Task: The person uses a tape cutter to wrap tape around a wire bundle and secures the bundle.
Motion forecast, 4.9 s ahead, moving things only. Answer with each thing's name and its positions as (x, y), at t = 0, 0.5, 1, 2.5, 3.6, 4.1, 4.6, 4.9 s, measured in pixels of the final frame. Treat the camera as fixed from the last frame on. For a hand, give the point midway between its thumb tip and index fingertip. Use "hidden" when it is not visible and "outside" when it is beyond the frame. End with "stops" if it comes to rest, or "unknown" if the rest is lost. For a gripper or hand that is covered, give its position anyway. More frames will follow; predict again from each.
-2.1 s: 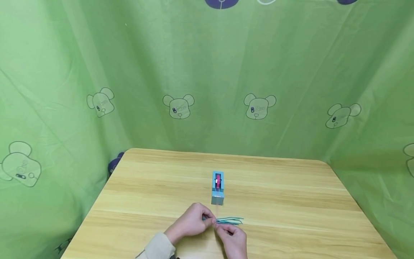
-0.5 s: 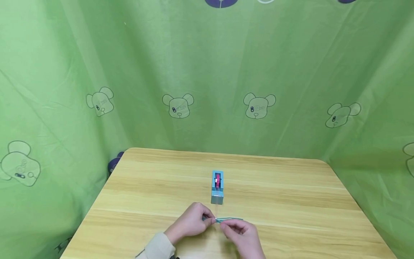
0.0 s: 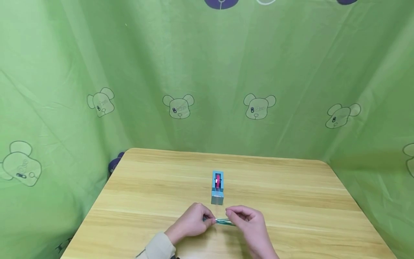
right hand: (236, 209) (239, 197) (238, 191) (231, 208) (228, 220) stops

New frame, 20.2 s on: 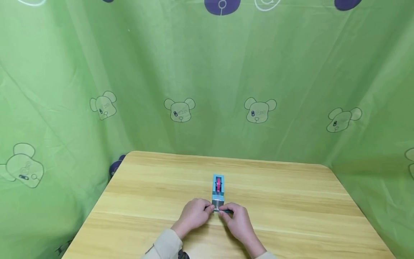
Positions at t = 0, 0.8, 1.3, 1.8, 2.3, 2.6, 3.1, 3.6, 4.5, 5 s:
left hand: (221, 210) (224, 207) (224, 206) (225, 206) (223, 204) (223, 204) (224, 203) (224, 202) (223, 203) (222, 199)

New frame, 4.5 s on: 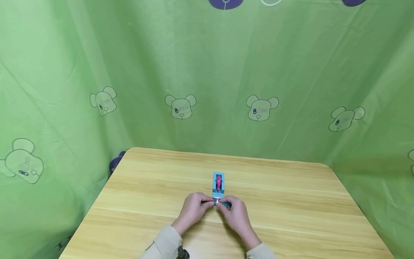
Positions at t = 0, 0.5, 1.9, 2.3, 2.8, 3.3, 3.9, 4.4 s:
green wire bundle: (217, 204) (218, 204) (218, 203) (217, 204) (216, 211) (219, 212) stops
left hand: (224, 201) (223, 197) (225, 192) (225, 192) (225, 192) (225, 193) (223, 196) (226, 204)
right hand: (227, 203) (227, 203) (227, 204) (227, 204) (226, 209) (228, 212) (229, 209) (230, 209)

